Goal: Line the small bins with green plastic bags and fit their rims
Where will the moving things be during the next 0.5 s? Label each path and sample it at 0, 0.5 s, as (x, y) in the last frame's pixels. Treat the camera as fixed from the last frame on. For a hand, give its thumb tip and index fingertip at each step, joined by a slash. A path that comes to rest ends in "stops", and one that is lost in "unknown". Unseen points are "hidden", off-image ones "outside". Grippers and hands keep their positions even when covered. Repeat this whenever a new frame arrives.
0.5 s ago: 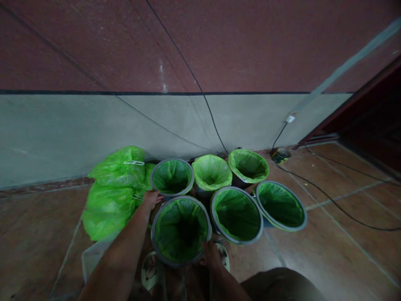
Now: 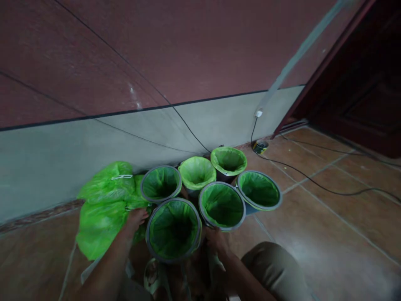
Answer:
left hand: (145, 209)/(145, 211) (176, 210)/(175, 208)

